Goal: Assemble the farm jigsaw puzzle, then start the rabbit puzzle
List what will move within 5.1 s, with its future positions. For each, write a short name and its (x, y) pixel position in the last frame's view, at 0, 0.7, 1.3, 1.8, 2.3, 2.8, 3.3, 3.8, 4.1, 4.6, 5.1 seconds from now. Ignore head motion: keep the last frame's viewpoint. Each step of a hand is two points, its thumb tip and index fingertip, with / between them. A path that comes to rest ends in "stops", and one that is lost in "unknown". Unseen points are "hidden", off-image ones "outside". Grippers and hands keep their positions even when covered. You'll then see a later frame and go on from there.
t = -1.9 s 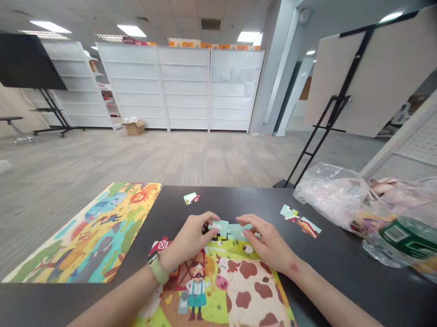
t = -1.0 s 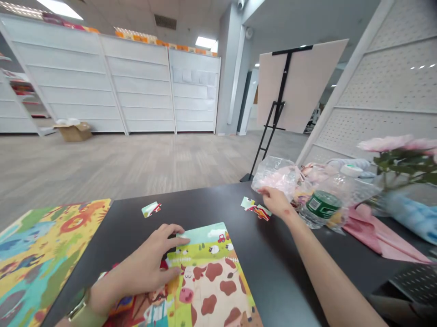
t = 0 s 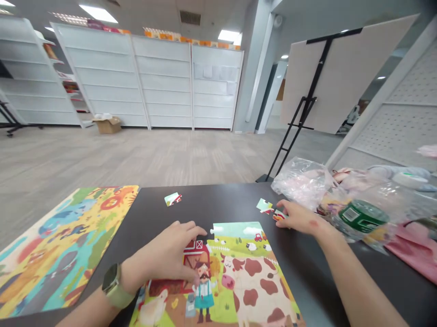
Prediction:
farm jigsaw puzzle: (217, 286) (230, 289) stops
sky and rooster puzzle piece: (271, 211) (260, 205) (208, 245) (224, 235) (227, 235) (223, 236) (222, 236) (221, 235) (215, 238) stops
barn roof corner puzzle piece: (173, 199) (173, 199) (173, 199) (173, 199) (173, 199) (173, 199) (173, 199) (173, 199) (177, 197) (171, 216) (173, 238)
left hand: (200, 281)/(206, 239) (213, 291)/(211, 252) (207, 235)/(209, 232) (207, 224)/(214, 231) (211, 240)/(217, 236) (210, 241)/(215, 237) (209, 241)/(219, 244) (210, 244)/(218, 245) (174, 210)/(182, 209) (169, 220)/(169, 215) (177, 234)/(174, 233)
right hand: (279, 224)/(275, 208) (260, 208)/(262, 195) (221, 230)/(223, 234) (236, 235)/(230, 236) (236, 233)/(230, 235) (234, 233)/(228, 235) (235, 236)/(223, 239) (234, 242)/(219, 248) (229, 239)/(220, 229) (234, 237)/(219, 229) (233, 237)/(219, 231)

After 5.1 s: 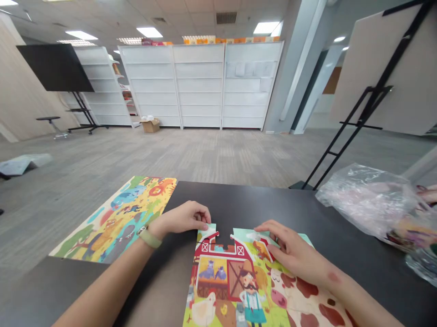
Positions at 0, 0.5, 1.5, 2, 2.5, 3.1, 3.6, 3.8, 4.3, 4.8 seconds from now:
farm jigsaw puzzle: (266, 294) (266, 294) (266, 294) (266, 294) (266, 294) (266, 294) (265, 282) (231, 247) (207, 232) (196, 225)
barn roof corner puzzle piece: (208, 233) (208, 234) (213, 232) (217, 233) hidden hidden (156, 296) stops
left hand: (212, 230)/(208, 228) (206, 232)/(209, 228) (223, 235)/(222, 232) (222, 238)/(229, 240) (223, 278)/(231, 239) (242, 271)/(244, 226) outside/(270, 276) (263, 271)/(241, 229) (244, 255)/(231, 221) (228, 241)/(217, 214)
right hand: (269, 245)/(253, 235) (265, 244)/(255, 230) (261, 240)/(254, 232) (262, 244)/(253, 235) (263, 244)/(255, 237) (263, 234)/(258, 228) (292, 215)/(286, 212) (288, 219)/(283, 218) (276, 226)/(271, 226) (278, 228)/(273, 229)

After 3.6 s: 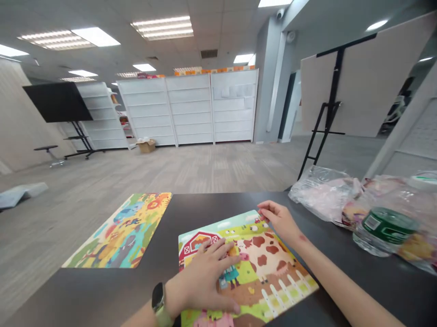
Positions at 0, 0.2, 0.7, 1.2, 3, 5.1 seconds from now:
farm jigsaw puzzle: (242, 265) (216, 242) (196, 232) (187, 228) (187, 223) (187, 223)
clear plastic puzzle bag: (369, 204) (369, 204) (369, 204) (369, 204) (319, 206) hidden
pile of rabbit puzzle pieces: hidden hidden hidden hidden (310, 220) (284, 239)
left hand: (241, 321)/(245, 258) (239, 255)/(224, 227) (226, 246)/(217, 222) (214, 238)/(206, 217) (272, 248)/(249, 201) (271, 240)/(266, 207)
right hand: (260, 209)/(258, 208) (257, 213)/(256, 214) (250, 220)/(249, 221) (251, 221)/(249, 223) (349, 210)/(345, 210) unknown

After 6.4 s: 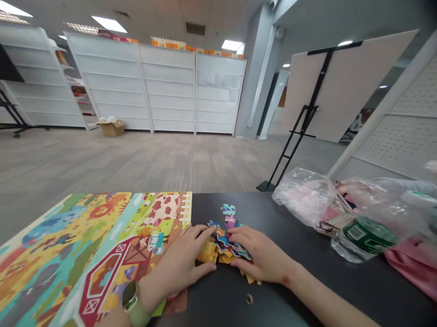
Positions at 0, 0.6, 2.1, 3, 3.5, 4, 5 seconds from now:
pile of rabbit puzzle pieces: (225, 245) (229, 245) (236, 244) (248, 237) (258, 234) stops
yellow puzzle piece: (249, 268) (236, 268) (229, 303) (229, 303) (229, 303) (244, 282) hidden
blue puzzle piece with orange arch: hidden hidden (216, 263) (225, 275) (215, 266) (206, 287) (214, 312)
pink puzzle piece: hidden hidden hidden (256, 224) (250, 252) stops
left hand: (213, 268)/(219, 229) (219, 297)/(221, 227) (210, 254)/(210, 236) (215, 277)/(225, 259) (205, 267)/(215, 254) (210, 317)/(225, 265) (209, 266)/(221, 252)
right hand: (231, 264)/(226, 243) (240, 262)/(229, 241) (244, 268)/(240, 254) (259, 219)/(252, 218) (242, 250)/(242, 251) (242, 305)/(241, 278) (268, 251)/(259, 245)

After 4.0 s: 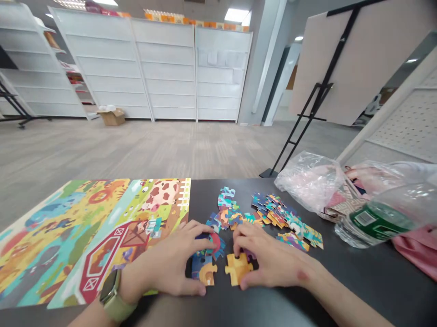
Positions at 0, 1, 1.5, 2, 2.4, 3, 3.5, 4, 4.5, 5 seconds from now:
blue puzzle piece with orange arch: (203, 269) (210, 295) stops
reddish brown puzzle piece: hidden hidden hidden (288, 319) (266, 254) stops
yellow puzzle piece: hidden hidden hidden hidden hidden (289, 312) outside hidden hidden hidden
teal and white puzzle piece: hidden hidden hidden hidden (294, 250) (310, 302) (315, 295) stops
yellow puzzle piece: hidden hidden hidden hidden hidden hidden hidden hidden (326, 282) outside
left hand: (206, 296)/(222, 248) (207, 249)/(219, 236) (195, 226)/(201, 218) (208, 243)/(219, 232) (208, 243)/(220, 234) (209, 246)/(221, 241) (210, 246)/(223, 239) (209, 246)/(223, 238) (211, 246)/(223, 238) (213, 246)/(224, 245)
right hand: (239, 286)/(239, 261) (268, 236)/(258, 230) (259, 245)/(259, 242) outside/(283, 302) (308, 263)/(302, 253) (333, 326)/outside outside (330, 266)/(317, 252) (332, 287)/(320, 284) outside

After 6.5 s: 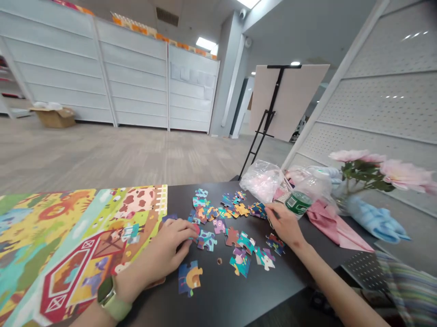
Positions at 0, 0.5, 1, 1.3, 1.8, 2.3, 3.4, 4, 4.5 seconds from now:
blue puzzle piece with red figure: hidden (213, 231) (205, 259) (213, 267) stops
left hand: (189, 240)/(200, 242) (200, 244)/(202, 221) (181, 239)/(184, 239) (187, 248)/(194, 246) (200, 269)/(213, 268) (197, 259)/(208, 263) (196, 257)/(207, 260) (192, 249)/(202, 248) (199, 277)/(208, 243)
right hand: (267, 209)/(262, 209) (208, 224)/(217, 233) (210, 275)/(216, 264) (240, 207)/(236, 204) (250, 208)/(244, 206) (235, 219)/(226, 217) (233, 226)/(229, 217) (241, 212)/(241, 210) (213, 232)/(208, 213)

